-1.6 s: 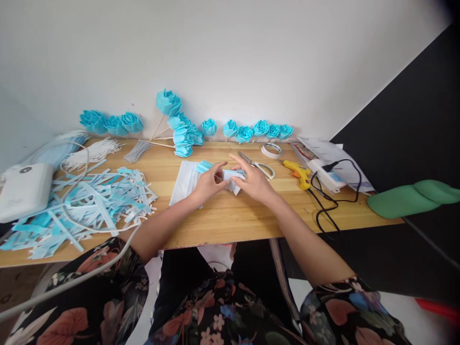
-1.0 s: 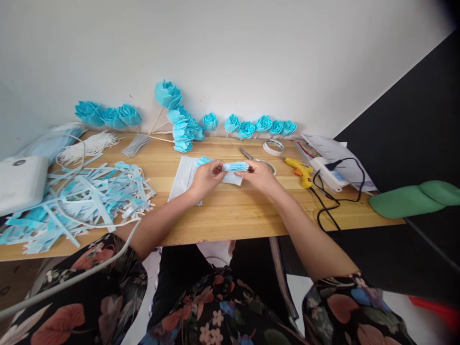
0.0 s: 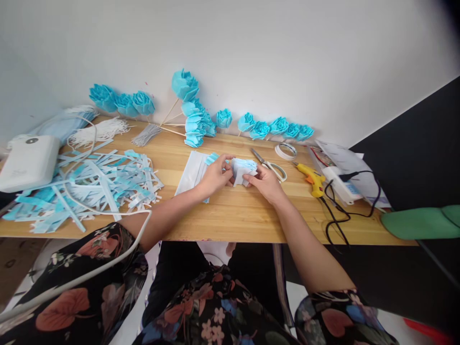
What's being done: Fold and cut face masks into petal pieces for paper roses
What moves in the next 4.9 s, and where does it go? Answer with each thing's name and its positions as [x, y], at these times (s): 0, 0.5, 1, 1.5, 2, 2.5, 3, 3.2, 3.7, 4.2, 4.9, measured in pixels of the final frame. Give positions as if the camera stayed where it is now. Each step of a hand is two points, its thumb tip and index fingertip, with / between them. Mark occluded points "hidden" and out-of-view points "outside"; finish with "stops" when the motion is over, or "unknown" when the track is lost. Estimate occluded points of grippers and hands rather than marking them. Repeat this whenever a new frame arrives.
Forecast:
left hand: [231, 172]/[235, 158] [246, 178]/[239, 164] [237, 175]/[237, 171] [239, 178]/[238, 158] [243, 172]/[238, 173] [236, 169]/[234, 168] [240, 173]/[238, 170] [241, 172]/[240, 170] [241, 170]/[240, 170] [244, 173]/[243, 167] [240, 174]/[241, 170]
right hand: [242, 177]/[243, 171] [241, 176]/[242, 171] [241, 177]/[242, 172] [241, 176]/[241, 170] [243, 175]/[244, 168] [253, 169]/[257, 159] [251, 169]/[253, 166] [252, 169]/[253, 169] [249, 171]/[250, 168] [251, 170]/[249, 170] [248, 170]/[247, 166]

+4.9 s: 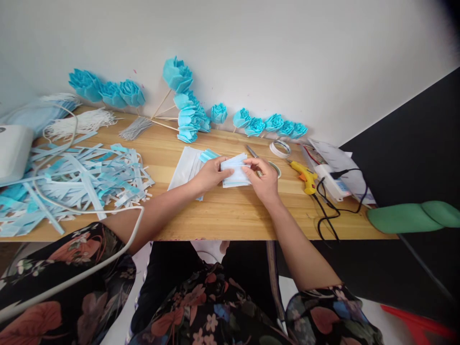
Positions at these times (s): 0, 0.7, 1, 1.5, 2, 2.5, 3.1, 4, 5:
stack of pale blue mask squares: [235, 171] [235, 170] [235, 170] [233, 169] [235, 173] [232, 178] [229, 182] [228, 185] [233, 177]
left hand: [235, 171]/[236, 167] [235, 171]/[237, 167] [235, 171]/[237, 166] [234, 169]/[236, 164] [235, 155]/[236, 170] [235, 162]/[235, 167] [234, 172]/[235, 165] [229, 166]/[237, 163] [228, 174]/[239, 150]
right hand: [243, 167]/[242, 163] [242, 167]/[246, 165] [243, 167]/[247, 162] [242, 169]/[244, 170] [242, 169]/[239, 165] [239, 172]/[233, 169] [235, 176]/[233, 174] [233, 180]/[231, 170] [235, 174]/[235, 155]

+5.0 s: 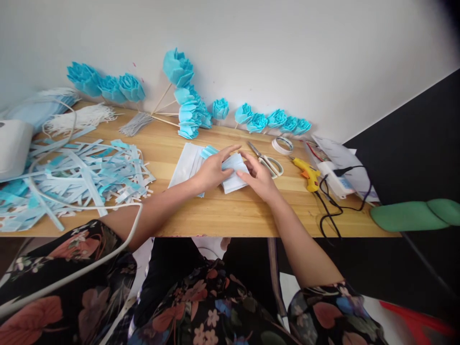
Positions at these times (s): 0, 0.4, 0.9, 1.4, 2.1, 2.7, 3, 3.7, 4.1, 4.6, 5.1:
stack of pale blue mask squares: [234, 173] [237, 169] [239, 167] [238, 164] [237, 167] [235, 165] [235, 164] [235, 165] [234, 168] [243, 169] [242, 171]
left hand: [230, 170]/[242, 146] [230, 168]/[236, 141] [236, 166]/[233, 167] [234, 166]/[235, 161] [235, 166]/[233, 166] [236, 162]/[235, 162] [235, 161]/[234, 163] [235, 161]/[231, 165] [237, 166]/[233, 164] [233, 164]/[236, 148] [149, 170]/[151, 160]
right hand: [237, 171]/[237, 151] [241, 168]/[243, 150] [238, 171]/[242, 153] [239, 170]/[241, 166] [237, 170]/[240, 171] [237, 170]/[240, 170] [237, 169]/[241, 170] [238, 170]/[243, 175] [239, 168]/[240, 165] [245, 169]/[244, 153] [250, 168]/[249, 159]

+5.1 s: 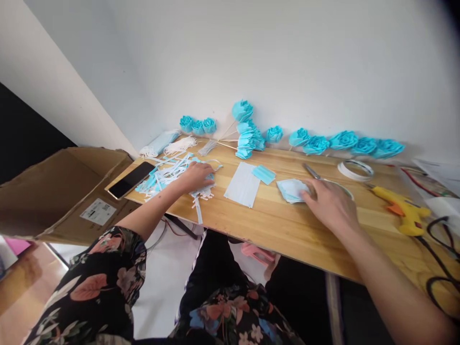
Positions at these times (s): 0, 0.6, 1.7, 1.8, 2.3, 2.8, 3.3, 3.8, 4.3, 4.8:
folded bright blue mask piece: [264, 174] [264, 174] [269, 168] [271, 161] [266, 173] [261, 166] [269, 175] [271, 174] stops
left hand: [213, 180]/[214, 174] [164, 148]/[167, 146] [269, 177]/[268, 181] [268, 167]/[268, 176] [265, 161]/[271, 167] [260, 159]/[262, 163] [277, 177]/[275, 184] [268, 161]/[273, 179] [271, 168]/[269, 174] [272, 170]/[268, 175]
right hand: [304, 190]/[303, 182] [322, 190]/[319, 186] [271, 167]/[271, 166] [275, 160]/[272, 156] [272, 174]/[264, 170] [269, 181]/[265, 178] [277, 174]/[270, 174] [277, 174]/[272, 171] [277, 173]/[276, 162] [280, 171]/[279, 176]

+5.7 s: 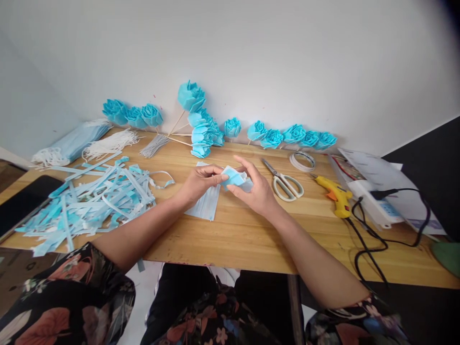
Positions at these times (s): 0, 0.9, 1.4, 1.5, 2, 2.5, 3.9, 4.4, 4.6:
folded bright blue mask piece: [234, 177] [229, 171] [232, 184] [234, 182] [233, 183] [231, 178] [214, 164] [210, 159] [207, 156]
white-handled scissors: [284, 182] [284, 182] [284, 182] [284, 182] [284, 182] [284, 182] [276, 177] [282, 180] [261, 186]
left hand: [231, 177]/[227, 181] [226, 171]/[224, 171] [232, 181]/[229, 184] [231, 182]/[228, 185] [230, 181]/[228, 186] [230, 177]/[224, 181] [218, 161]/[215, 161] [212, 156]/[210, 157] [209, 153]/[207, 153]
right hand: [230, 186]/[233, 157] [240, 178]/[235, 158] [235, 178]/[234, 179] [236, 176]/[236, 179] [236, 177]/[238, 181] [236, 181]/[233, 168] [284, 185]/[281, 175] [292, 171]/[256, 167] [271, 175]/[237, 180]

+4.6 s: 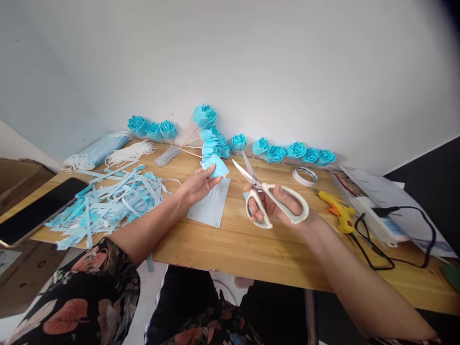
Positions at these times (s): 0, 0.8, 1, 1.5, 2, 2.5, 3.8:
folded bright blue mask piece: [216, 167] [216, 167] [219, 170] [225, 175] stops
white-handled scissors: [265, 195] [254, 199] [253, 199] [252, 197] [250, 199] [251, 198] [249, 201]
left hand: [218, 165]/[217, 164] [216, 166]/[217, 166] [219, 168]/[220, 168] [228, 173]/[227, 174] [227, 172]/[226, 173] [228, 173]/[228, 175] [226, 170]/[225, 172]
right hand: [274, 185]/[244, 190] [256, 195]/[238, 202] [255, 196]/[237, 201] [255, 192]/[236, 195] [259, 191]/[236, 198] [259, 191]/[237, 197] [249, 195]/[233, 199]

